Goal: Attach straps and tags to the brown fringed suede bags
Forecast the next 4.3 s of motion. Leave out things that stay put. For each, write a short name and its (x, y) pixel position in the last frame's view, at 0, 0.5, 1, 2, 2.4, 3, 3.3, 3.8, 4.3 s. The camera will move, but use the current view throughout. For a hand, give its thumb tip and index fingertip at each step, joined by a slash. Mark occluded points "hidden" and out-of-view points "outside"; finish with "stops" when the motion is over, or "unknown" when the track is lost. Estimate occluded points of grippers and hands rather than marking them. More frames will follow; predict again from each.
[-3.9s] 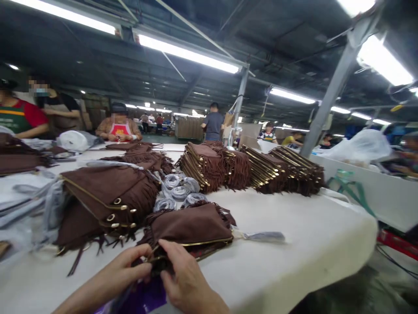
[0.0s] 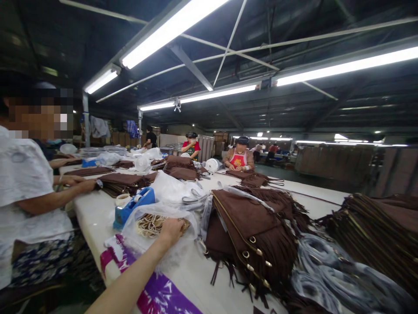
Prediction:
brown fringed suede bag: (304, 307) (304, 307) (304, 307) (304, 307) (304, 307) (304, 307) (304, 307) outside outside
brown paper hang tag: hidden (177, 217) outside outside hidden hidden hidden hidden hidden
left hand: (181, 233)/(183, 229) (182, 209)/(180, 216) (328, 297)/(318, 293) outside outside unknown

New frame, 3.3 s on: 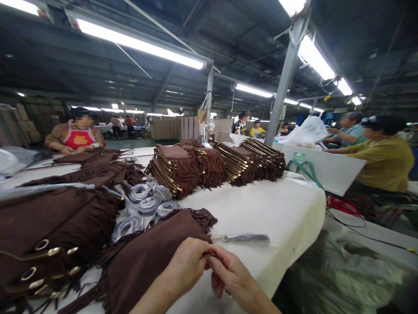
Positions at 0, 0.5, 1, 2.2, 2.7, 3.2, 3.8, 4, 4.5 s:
brown fringed suede bag: (153, 257) (154, 252) (159, 246) (152, 255) (149, 261) (150, 260) stops
brown paper hang tag: (236, 264) (234, 272) (234, 268) (233, 260) (231, 260) (231, 260) (232, 261) hidden hidden
left hand: (207, 258)/(214, 270) (208, 232)/(205, 244) (206, 233)/(207, 233) (205, 235)/(209, 237) (204, 236)/(208, 237) (204, 236)/(208, 237) (202, 232)/(211, 234) (203, 233)/(213, 236) (206, 231)/(209, 235)
right hand: (206, 256)/(198, 255) (210, 235)/(209, 242) (212, 232)/(207, 236) (217, 235)/(217, 240) (216, 237)/(217, 241) (214, 233)/(215, 238) (216, 239)/(214, 242) stops

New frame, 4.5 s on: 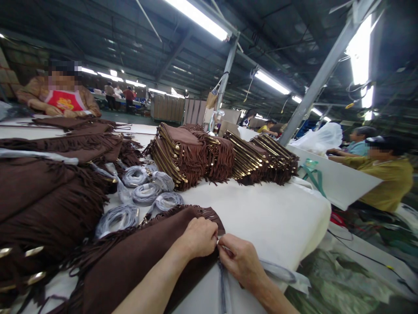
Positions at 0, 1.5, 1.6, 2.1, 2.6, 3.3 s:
brown fringed suede bag: (144, 263) (152, 253) (153, 253) stops
brown paper hang tag: hidden (230, 256) (230, 256) (238, 249) (218, 217) (207, 212)
left hand: (213, 236)/(216, 240) (216, 230)/(215, 237) (215, 229)/(215, 236) (213, 225)/(214, 225) unknown
right hand: (223, 246)/(221, 254) (215, 223)/(214, 224) (215, 223)/(214, 224) (212, 227)/(212, 221) (222, 227)/(215, 218) (220, 229)/(220, 233)

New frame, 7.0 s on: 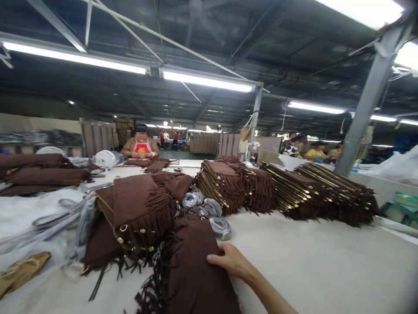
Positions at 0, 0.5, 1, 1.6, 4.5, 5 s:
brown fringed suede bag: (196, 266) (252, 220) (247, 248) (249, 247) (247, 256) (247, 256)
right hand: (211, 260)/(214, 261) (263, 219)/(262, 220) (263, 259)/(272, 272) (268, 291)/(262, 289) outside (145, 288)/(139, 291)

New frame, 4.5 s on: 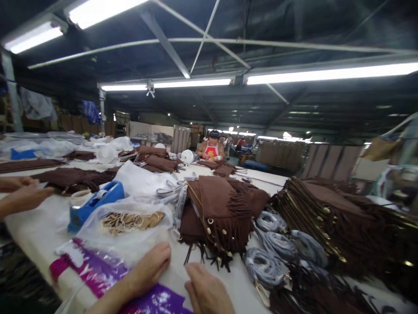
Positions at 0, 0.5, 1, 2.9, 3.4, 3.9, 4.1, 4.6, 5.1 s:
brown fringed suede bag: (327, 298) (327, 298) (327, 298) outside outside outside outside outside outside
right hand: (187, 291)/(180, 279) (225, 284)/(219, 283) unknown

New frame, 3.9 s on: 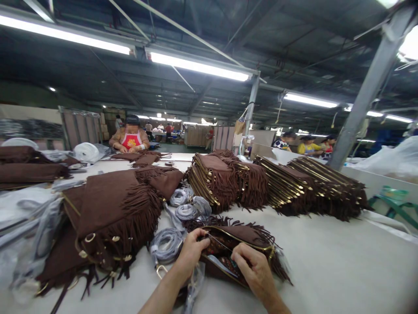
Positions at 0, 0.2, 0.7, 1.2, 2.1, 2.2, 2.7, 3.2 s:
brown fringed suede bag: (238, 249) (237, 248) (243, 253) (240, 262) (244, 256) stops
plastic-wrapped strap with clasp: (195, 286) (195, 286) (196, 297) (191, 310) (194, 291) (194, 293) (197, 296) (198, 293)
left hand: (211, 242)/(209, 238) (212, 245)/(209, 240) (213, 240)/(217, 249) (215, 270)/(222, 238) (201, 248)/(201, 251) (201, 249)/(202, 252) (211, 251)/(213, 254) (201, 245)/(203, 251)
right hand: (234, 251)/(237, 265) (232, 253)/(235, 267) (226, 259)/(227, 265) (220, 266)/(219, 274) (215, 261)/(221, 274) (215, 260)/(221, 272) (221, 251)/(222, 264) (225, 249)/(228, 262)

